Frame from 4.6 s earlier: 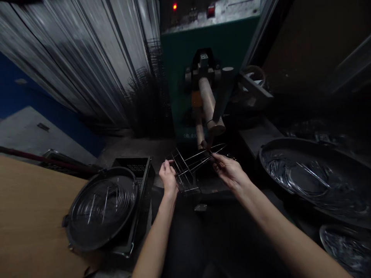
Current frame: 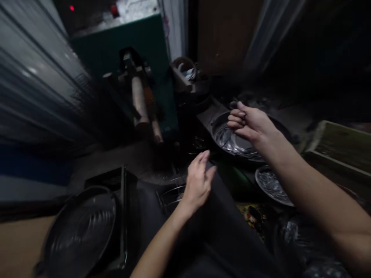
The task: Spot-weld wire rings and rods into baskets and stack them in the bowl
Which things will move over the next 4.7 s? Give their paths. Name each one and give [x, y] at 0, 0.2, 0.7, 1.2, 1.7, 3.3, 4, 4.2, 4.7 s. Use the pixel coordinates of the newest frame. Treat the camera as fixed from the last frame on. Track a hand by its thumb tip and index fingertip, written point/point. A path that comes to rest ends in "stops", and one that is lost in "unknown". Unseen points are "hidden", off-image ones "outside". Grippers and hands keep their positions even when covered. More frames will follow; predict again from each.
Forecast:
round wire basket: [174, 198] [174, 198] [178, 193] [166, 173] [163, 161] [162, 157] stops
U-shaped wire handle: [231, 137] [207, 155] [179, 161] [171, 143] [165, 145] [164, 148] stops
U-shaped wire handle: hidden hidden hidden hidden hidden hidden hidden [247, 111] [210, 125]
left hand: [211, 168]/[212, 156] [200, 178]/[206, 177] [177, 202]/[163, 178] [163, 174]/[146, 159] [158, 163]/[140, 148] [150, 191]/[133, 180] [190, 189]/[188, 177] [203, 175]/[206, 168] [211, 150]/[217, 153]
right hand: [234, 100]/[241, 111] [198, 116]/[204, 126] [168, 158]/[170, 163] [159, 139]/[161, 140] [151, 133]/[157, 133] [236, 153]/[233, 152] [225, 143]/[224, 142] [246, 111]/[245, 112] [204, 121]/[207, 125]

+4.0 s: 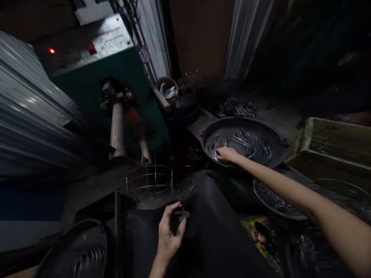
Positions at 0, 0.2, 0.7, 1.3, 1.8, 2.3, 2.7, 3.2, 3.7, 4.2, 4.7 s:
round wire basket: [150, 183] [150, 183] [150, 183] [156, 182] [151, 185] [153, 183] [156, 189] [180, 253] [184, 240] [173, 248] [180, 244]
U-shaped wire handle: [155, 170] [155, 170] [155, 170] [154, 160] [148, 163] [154, 161] [158, 160] [166, 167] [165, 184] [166, 181] [172, 185]
U-shaped wire handle: hidden [232, 122] [192, 146] [154, 153] [144, 163] [150, 161] [153, 160] [156, 180] [158, 193] [154, 195] [157, 200]
left hand: [183, 218]/[180, 204] [194, 201]/[196, 191] [197, 173]/[205, 174] [140, 182]/[123, 168] [135, 186]/[120, 178] [134, 184]/[120, 175] [140, 189]/[122, 177] [133, 227]/[125, 202] [158, 209]/[162, 197] [163, 207]/[168, 202] outside/[176, 254]
right hand: [218, 155]/[217, 154] [231, 122]/[230, 123] [185, 143]/[190, 145] [152, 150]/[150, 152] [135, 152]/[142, 155] [138, 154]/[142, 155] [147, 146]/[147, 146] [180, 181]/[173, 176] [161, 177]/[151, 169] [170, 198]/[165, 187] [153, 238]/[162, 231]

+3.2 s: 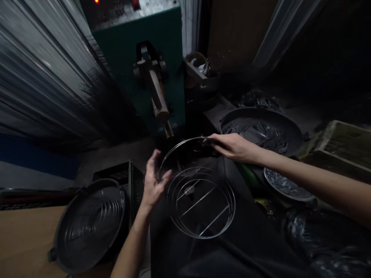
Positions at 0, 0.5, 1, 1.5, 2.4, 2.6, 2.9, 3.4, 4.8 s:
round wire basket: [201, 203] [200, 199] [194, 200] [197, 201] [179, 152] [179, 148] [179, 147] [179, 148] [175, 151]
U-shaped wire handle: [185, 141] [180, 158] [184, 154] [190, 158] [180, 132] [179, 134] hidden hidden hidden
U-shaped wire handle: [187, 144] [182, 159] [183, 157] [186, 161] [178, 127] [177, 126] hidden hidden hidden
left hand: [172, 173]/[162, 156] [188, 166]/[188, 161] [193, 165]/[194, 165] [189, 224]/[193, 207] [173, 157]/[161, 145] [172, 153]/[160, 141] [171, 152]/[159, 138] [170, 150]/[158, 135] [163, 150]/[155, 140]
right hand: [212, 146]/[204, 143] [183, 148]/[173, 141] [193, 164]/[187, 156] [183, 187]/[186, 186] [167, 132]/[175, 130] [166, 128]/[175, 127] [167, 127]/[176, 127] [165, 127]/[175, 126] [166, 122]/[171, 121]

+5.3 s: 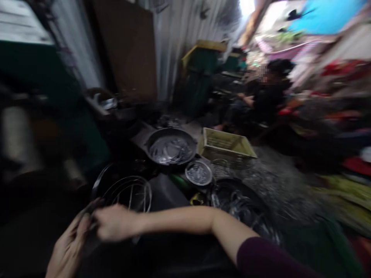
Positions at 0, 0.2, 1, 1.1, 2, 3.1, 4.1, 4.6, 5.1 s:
round wire basket: [126, 202] [136, 202] outside outside outside outside [135, 272] outside [87, 274]
U-shaped wire handle: [104, 174] [115, 175] [119, 213] [115, 213] [84, 193] [84, 190] [95, 189] [102, 180] [109, 184]
U-shaped wire handle: [107, 177] [117, 178] [119, 214] [115, 214] [84, 194] [84, 191] [95, 190] [103, 181] [114, 186]
right hand: [103, 225]/[105, 224] [128, 227]/[127, 222] [137, 206]/[140, 207] [133, 206]/[135, 206] [109, 186]/[99, 187] [97, 188]/[99, 184] [119, 183]/[129, 189] [139, 181]/[140, 191] [199, 172]/[200, 170]

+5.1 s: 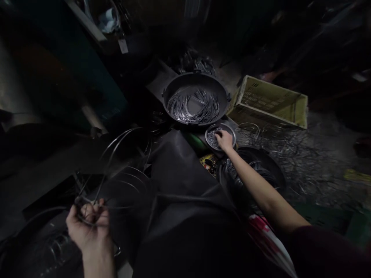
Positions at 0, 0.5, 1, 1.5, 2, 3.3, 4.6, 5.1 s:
round wire basket: [113, 199] [105, 179] [100, 182] [89, 181] [85, 184] [83, 183] [104, 183] [94, 184]
U-shaped wire handle: [119, 139] [115, 144] [110, 144] [101, 145] [97, 147] [92, 145] [116, 143] [108, 144]
U-shaped wire handle: [124, 141] [122, 148] [116, 147] [107, 149] [104, 152] [100, 150] [122, 147] [113, 148]
short metal rod: hidden hidden hidden [108, 147] [94, 151] [100, 144] hidden hidden
left hand: [74, 207]/[79, 216] [77, 181]/[86, 177] [63, 194]/[77, 185] [52, 196]/[69, 187] [47, 197]/[68, 187] [46, 192]/[64, 184] [70, 193]/[87, 190] [59, 198]/[79, 192]
right hand: [215, 135]/[215, 133] [213, 135]/[217, 130] [207, 136]/[209, 131] [105, 149]/[113, 148] [94, 155]/[104, 150] [86, 183]/[91, 180] [211, 146]/[214, 149] [196, 135]/[196, 130]

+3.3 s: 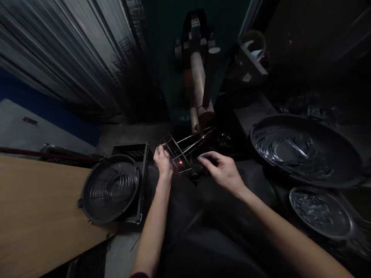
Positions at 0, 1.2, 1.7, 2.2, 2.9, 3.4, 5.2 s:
round wire basket: [177, 154] [191, 165] [185, 160] [183, 158] [181, 156] [181, 156] hidden
U-shaped wire handle: [198, 134] [218, 142] [210, 139] [205, 138] [202, 136] [200, 136] hidden
U-shaped wire handle: [201, 140] [220, 147] [211, 144] [207, 143] [203, 142] [202, 142] hidden
short metal rod: hidden hidden hidden [213, 141] [203, 138] [201, 138] hidden
left hand: [161, 146]/[166, 148] [175, 156]/[178, 161] [167, 155]/[174, 159] [163, 154]/[169, 159] [162, 151]/[168, 157] [163, 148]/[169, 154] unknown
right hand: [199, 158]/[199, 158] [297, 207]/[304, 214] [293, 182]/[293, 176] [210, 140]/[213, 143] [202, 140]/[206, 141] [201, 140]/[205, 140] unknown

